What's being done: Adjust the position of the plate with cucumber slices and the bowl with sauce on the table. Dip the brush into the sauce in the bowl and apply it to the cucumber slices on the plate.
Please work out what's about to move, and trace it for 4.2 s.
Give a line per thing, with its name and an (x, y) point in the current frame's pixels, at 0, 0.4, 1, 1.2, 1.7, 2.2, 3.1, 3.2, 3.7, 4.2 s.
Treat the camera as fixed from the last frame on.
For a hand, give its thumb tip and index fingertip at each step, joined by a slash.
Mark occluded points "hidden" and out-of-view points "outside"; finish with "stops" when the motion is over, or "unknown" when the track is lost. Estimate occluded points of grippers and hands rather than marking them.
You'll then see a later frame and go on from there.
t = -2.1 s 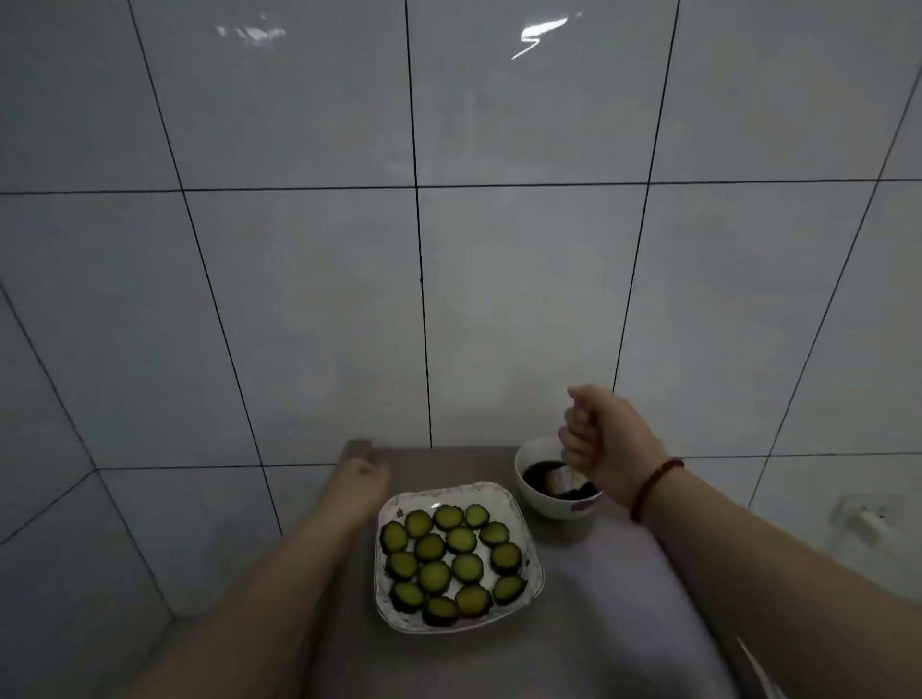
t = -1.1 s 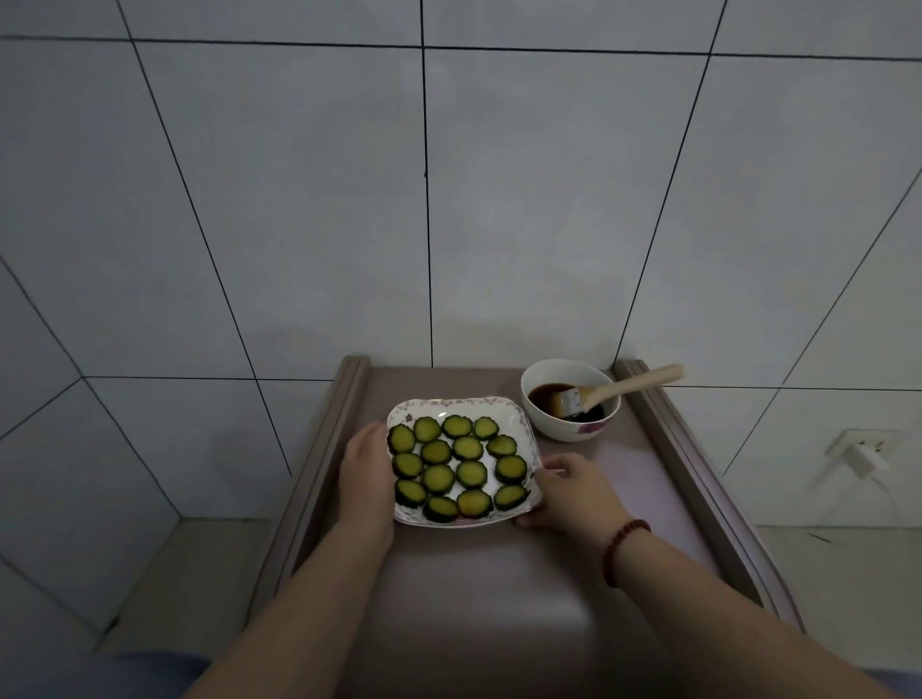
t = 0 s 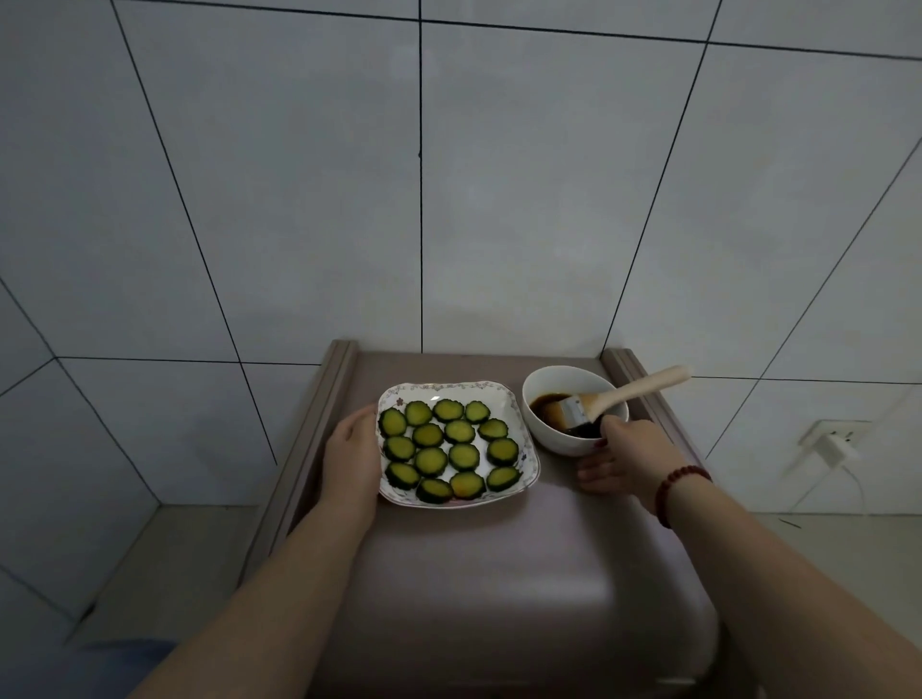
wooden-handled basting brush: (618, 395) (618, 400) (586, 376) (591, 376) (594, 351) (572, 357) (572, 359) (574, 359) (586, 349) (592, 360)
right hand: (596, 427)/(591, 451) (644, 371)/(635, 407) (570, 328)/(582, 360) (578, 332)/(589, 362) (594, 297)/(600, 332) (557, 338)/(565, 355) (550, 356)/(560, 369) (552, 357)/(562, 369) (561, 357)/(569, 360) (569, 374)/(584, 376)

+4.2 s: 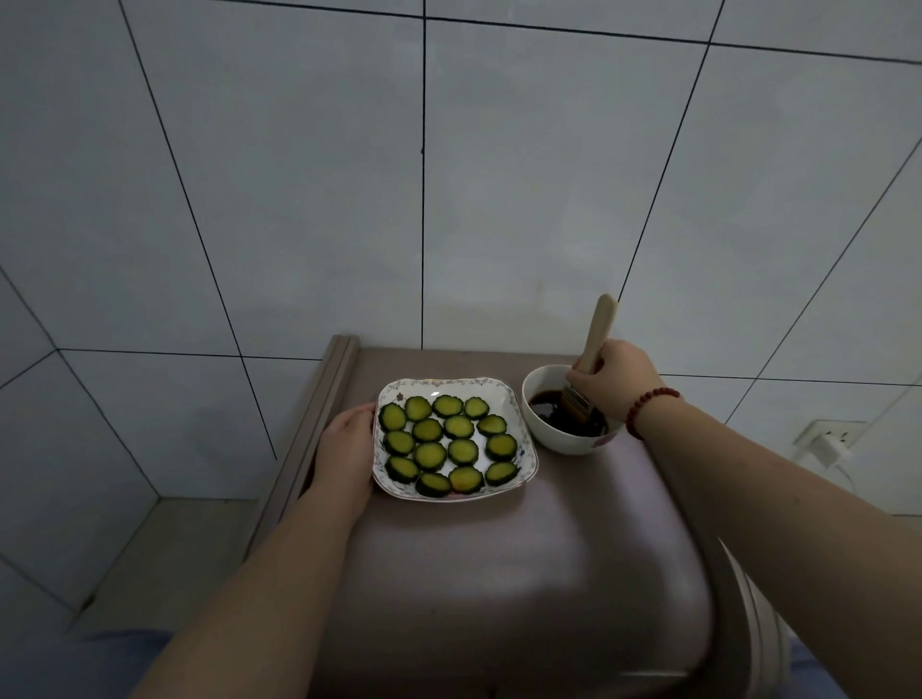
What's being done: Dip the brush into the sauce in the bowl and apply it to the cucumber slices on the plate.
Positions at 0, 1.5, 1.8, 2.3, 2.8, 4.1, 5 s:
wooden-handled basting brush: (591, 356) (594, 356) (595, 355) (587, 359) (584, 307) (435, 379) (450, 374)
right hand: (567, 371)/(582, 373) (572, 370)/(584, 372) (568, 368)/(580, 369) (564, 369)/(570, 373) (557, 314)/(564, 320) (424, 382)/(428, 379) (445, 374)/(446, 376)

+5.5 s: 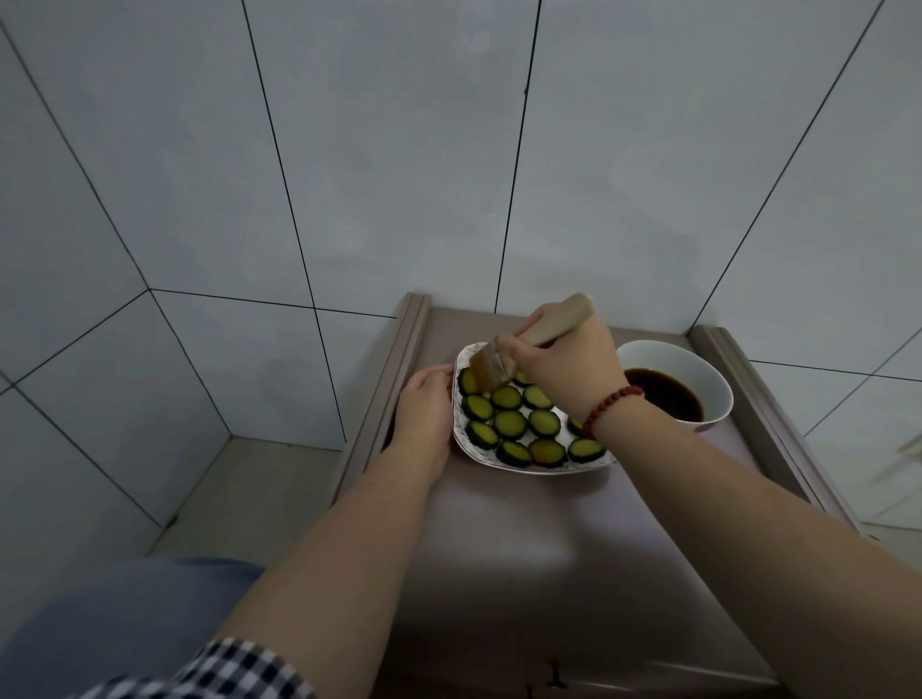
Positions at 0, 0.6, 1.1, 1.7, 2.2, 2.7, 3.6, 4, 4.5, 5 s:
wooden-handled basting brush: (529, 339) (529, 351) (527, 343) (542, 339) (537, 362) (550, 349) (527, 365) (544, 364) (537, 369) (534, 371)
right hand: (502, 336)/(517, 347) (503, 343)/(515, 357) (536, 289)/(543, 338) (559, 305)/(556, 324) (550, 332)/(546, 347) (570, 324)/(563, 340) (542, 341)/(541, 360) (566, 335)/(558, 352) (552, 339)/(550, 356) (553, 339)/(549, 357)

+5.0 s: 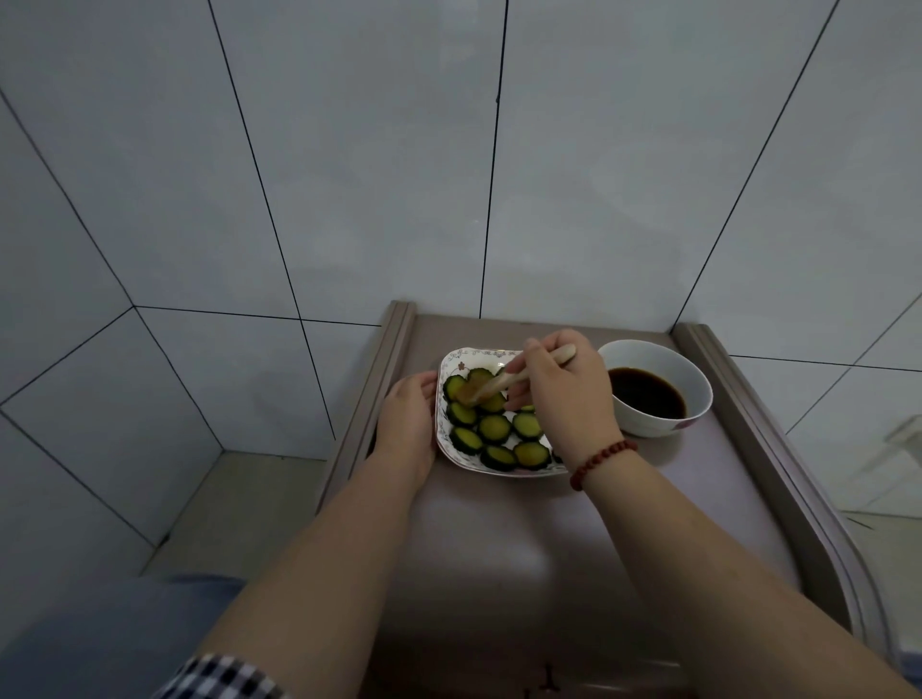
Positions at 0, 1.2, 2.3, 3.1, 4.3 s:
wooden-handled basting brush: (513, 375) (672, 292) (680, 331) (583, 349) (565, 345)
right hand: (531, 343)/(527, 361) (707, 226)/(703, 261) (702, 273)/(707, 305) (590, 294)/(598, 324) (572, 296)/(578, 325)

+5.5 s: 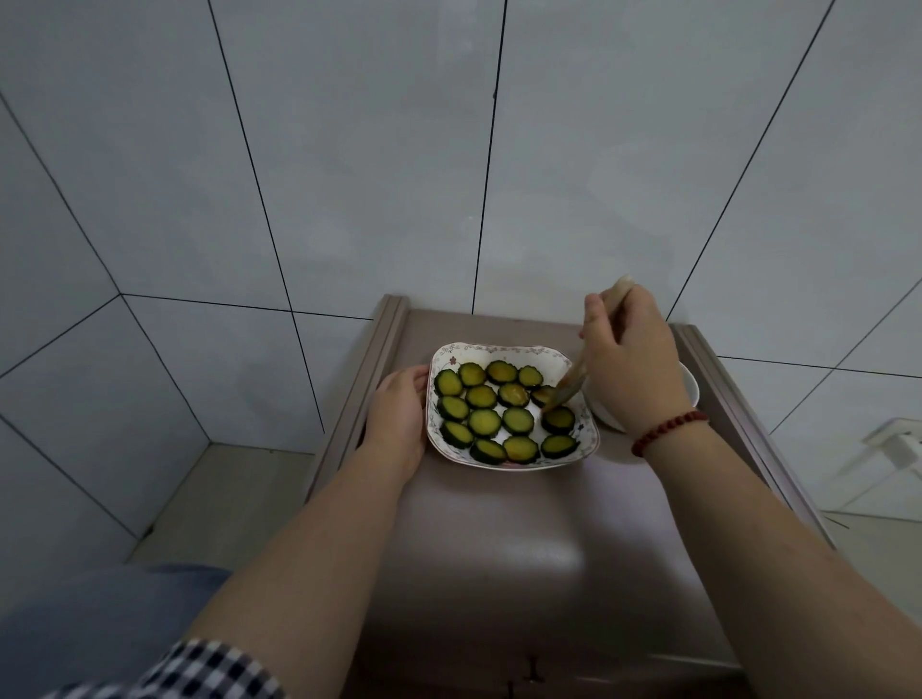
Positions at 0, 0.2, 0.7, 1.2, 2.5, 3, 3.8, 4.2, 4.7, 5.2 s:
wooden-handled basting brush: (586, 353) (591, 351) (691, 276) (667, 340) (643, 279) (578, 326) (593, 338) (590, 358) (572, 372) (549, 374)
left hand: (417, 382)/(432, 371) (420, 384)/(433, 373) (425, 384)/(442, 373) (430, 381)/(457, 376) (431, 380)/(450, 372) (431, 381)/(454, 374) (429, 382)/(442, 376) (430, 382)/(442, 375) (427, 383)/(441, 375) (431, 383)/(448, 379)
right hand: (592, 292)/(596, 319) (585, 294)/(588, 323) (742, 211)/(710, 212) (683, 289)/(681, 324) (628, 265)/(627, 291) (566, 317)/(572, 347) (580, 328)/(597, 363) (573, 344)/(586, 367) (548, 342)/(573, 373) (530, 347)/(548, 374)

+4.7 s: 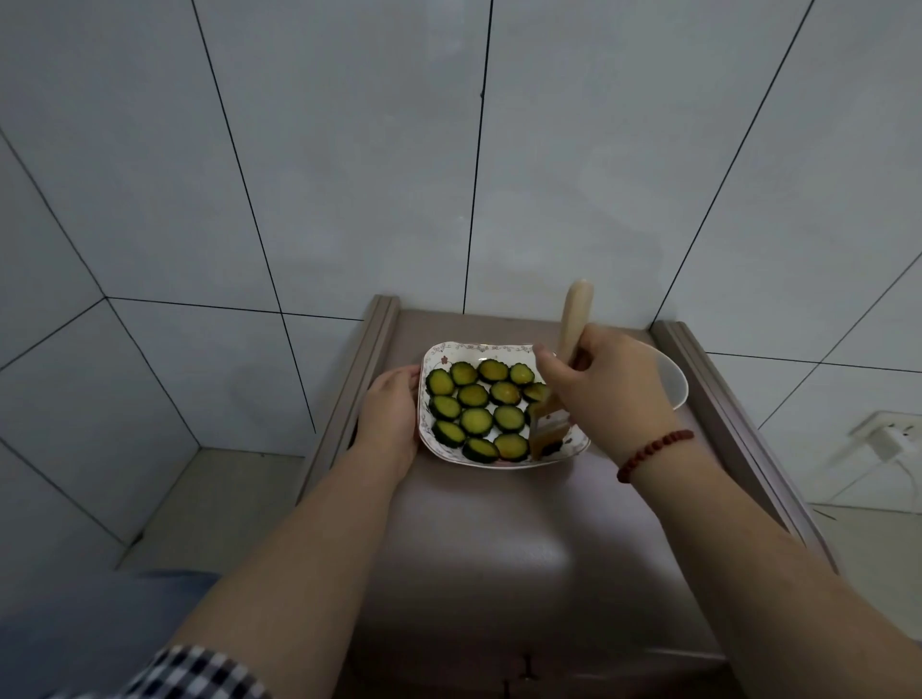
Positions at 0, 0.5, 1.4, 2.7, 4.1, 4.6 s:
wooden-handled basting brush: (562, 369) (540, 372) (563, 347) (577, 309) (547, 366) (543, 371)
right hand: (538, 339)/(563, 370) (520, 345)/(539, 372) (545, 325)/(560, 350) (557, 289)/(568, 306) (534, 339)/(547, 371) (530, 348)/(540, 362)

